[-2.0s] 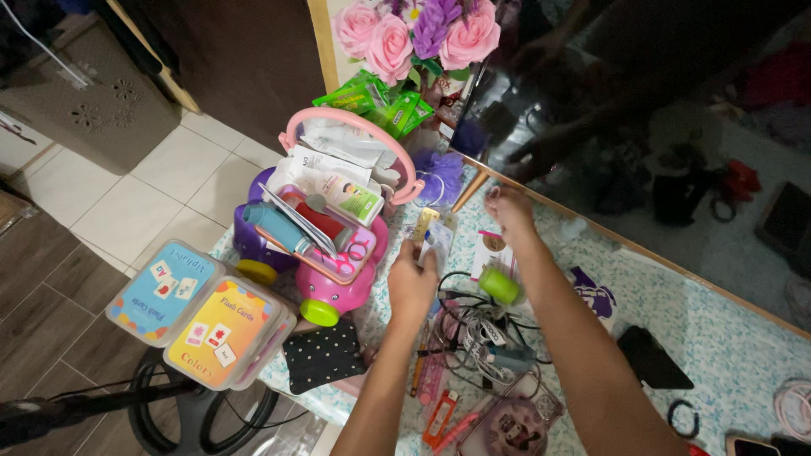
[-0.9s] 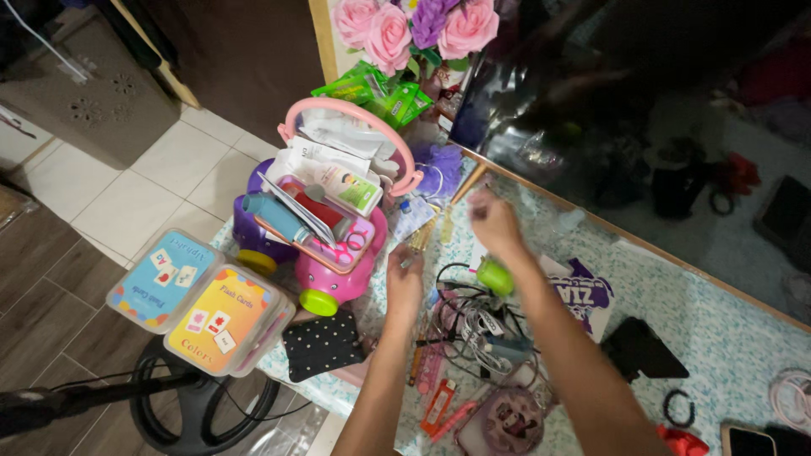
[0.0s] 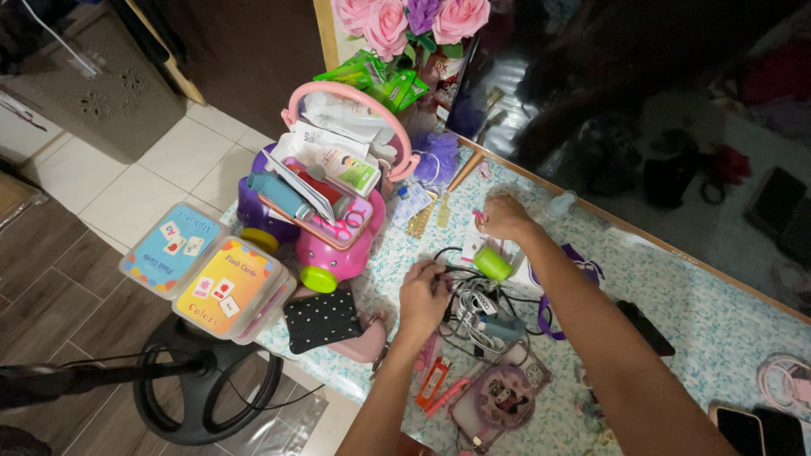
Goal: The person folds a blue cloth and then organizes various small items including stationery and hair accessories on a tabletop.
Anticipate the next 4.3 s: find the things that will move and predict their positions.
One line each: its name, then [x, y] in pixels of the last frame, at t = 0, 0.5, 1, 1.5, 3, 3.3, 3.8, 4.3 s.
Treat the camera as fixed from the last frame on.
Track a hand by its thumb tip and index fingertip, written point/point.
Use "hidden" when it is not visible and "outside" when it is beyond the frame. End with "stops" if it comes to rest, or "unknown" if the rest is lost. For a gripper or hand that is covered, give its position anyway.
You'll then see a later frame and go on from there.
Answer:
pink and white sachet: [482, 238] [477, 220] [487, 205] stops
pale yellow hair clip: [444, 213] [444, 213] [469, 217] [607, 439] outside stops
pale yellow hair tie: hidden hidden hidden hidden [572, 418] [538, 433] [559, 437] [550, 427]
left hand: [440, 283]/[441, 269] [435, 281]/[438, 269] [438, 276]/[431, 256] [509, 338]/[492, 297] [571, 416]/[556, 410] [534, 436]/[528, 429] [553, 440]/[548, 434] [544, 444]/[538, 436]
right hand: [476, 224]/[487, 220] [470, 196]/[479, 175] [470, 228]/[477, 211] [618, 439]/[612, 419] [625, 441]/[618, 428] outside/[583, 444] [581, 445]/[573, 429] [628, 396]/[620, 384]

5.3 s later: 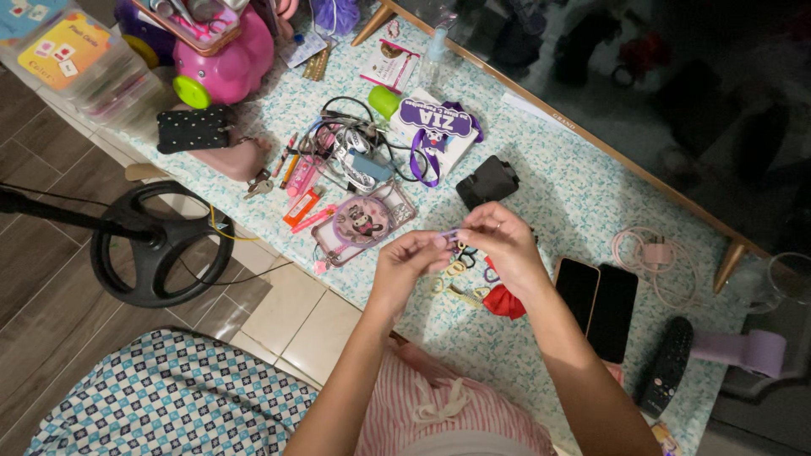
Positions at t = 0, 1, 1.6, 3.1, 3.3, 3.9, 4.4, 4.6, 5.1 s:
lilac hair tie: [449, 238] hidden hidden hidden [392, 257] stops
black hair tie: [466, 260] [466, 260] [466, 260] [466, 260] [466, 260] [479, 264] [470, 251] [463, 254] [439, 244]
dark navy hair tie: [472, 247] [472, 247] [472, 247] [481, 246] [467, 244] [387, 254] hidden hidden hidden
yellow hair tie: [438, 284] [438, 284] [438, 284] [438, 284] [438, 284] [438, 284] [438, 284] [438, 284] [421, 277]
left hand: [437, 243]/[444, 236] [393, 272]/[388, 255] [407, 248]/[408, 243] [419, 248]/[419, 236] [458, 249]/[454, 238] [394, 252]/[391, 244] [436, 294]/[434, 287] [425, 284]/[424, 278] [429, 337]/[434, 333]
right hand: [464, 235]/[468, 224] [467, 232]/[468, 230] [474, 226]/[468, 220] [483, 247]/[485, 242] [474, 248]/[475, 242] [474, 263]/[480, 260] [480, 254]/[482, 246] [474, 255]/[471, 245] [424, 249]/[420, 239]

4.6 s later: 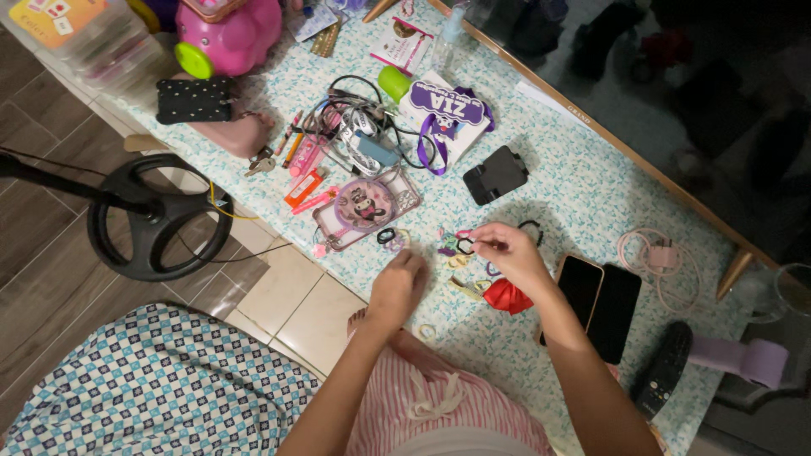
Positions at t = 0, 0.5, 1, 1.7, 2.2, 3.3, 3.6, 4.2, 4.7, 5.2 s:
black hair tie: [465, 246] [441, 234] [398, 237] stops
yellow hair tie: [427, 332] [415, 295] [402, 258] [406, 256] [406, 256] [406, 256] [406, 256] [406, 256] [406, 256] hidden
yellow hair tie: hidden hidden [459, 260] [474, 271] [468, 258] [454, 214] stops
pink hair tie: [463, 234] [463, 234] [463, 234] [463, 234] [463, 234] [463, 234] [463, 234] [462, 232] [464, 253] [446, 203]
left hand: [424, 275]/[424, 267] [425, 328]/[431, 324] [396, 259]/[391, 256] [469, 287]/[459, 273] [451, 266]/[459, 267] [410, 253]/[423, 253] [411, 260]/[423, 260] [419, 260]/[425, 259] [456, 251]/[458, 256] [443, 203]/[438, 196]
right hand: [476, 248]/[473, 237] [425, 238]/[422, 228] [487, 266]/[485, 260] [482, 279]/[483, 274] [486, 261]/[483, 249] [464, 216]/[461, 206] [467, 207]/[467, 201] [467, 234]/[470, 229] [474, 234]/[476, 226] [495, 236]/[490, 225]

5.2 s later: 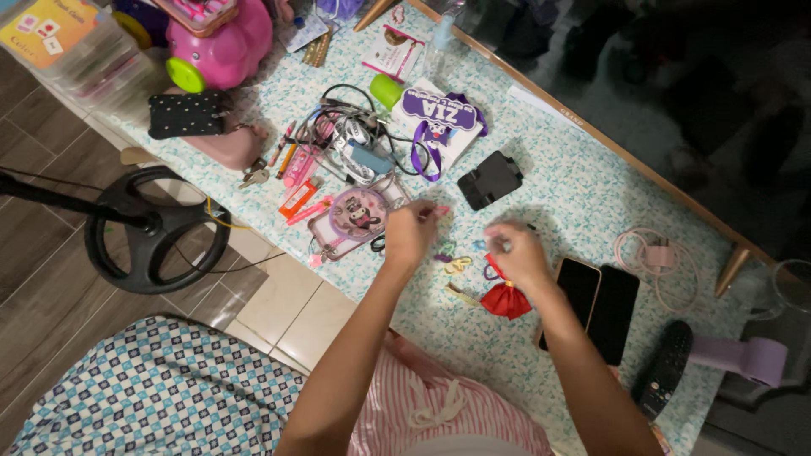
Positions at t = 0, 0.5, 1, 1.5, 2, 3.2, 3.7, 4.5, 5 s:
light blue hair tie: [480, 244] [470, 238] [474, 243] [450, 213] hidden [456, 214] stops
purple hair tie: [490, 271] [490, 271] [490, 271] [492, 273] [470, 244] [463, 250] [447, 247] [469, 221] [469, 221]
left hand: [439, 210]/[434, 203] [471, 244]/[466, 244] [462, 245]/[467, 246] [451, 217]/[443, 208] [464, 249]/[465, 239] [439, 251]/[444, 253] [430, 242]/[443, 246] [419, 252]/[422, 249] [442, 252]/[441, 248]
right hand: [491, 241]/[487, 231] [473, 246]/[478, 239] [488, 240]/[482, 230] [491, 269]/[490, 267] [480, 244]/[483, 238] [481, 247]/[476, 234] [474, 242]/[462, 235] [449, 254]/[451, 247] [467, 243]/[466, 241]

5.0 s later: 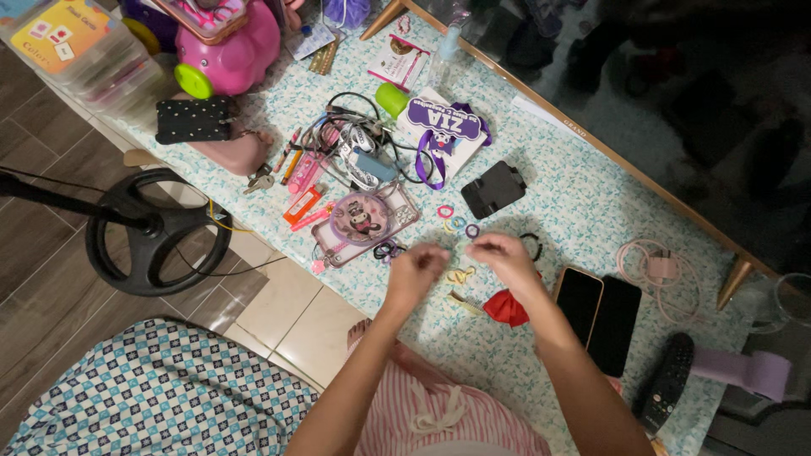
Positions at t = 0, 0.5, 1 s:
right hand: [469, 252]/[468, 250] [484, 256]/[489, 250] [456, 267]/[452, 254]

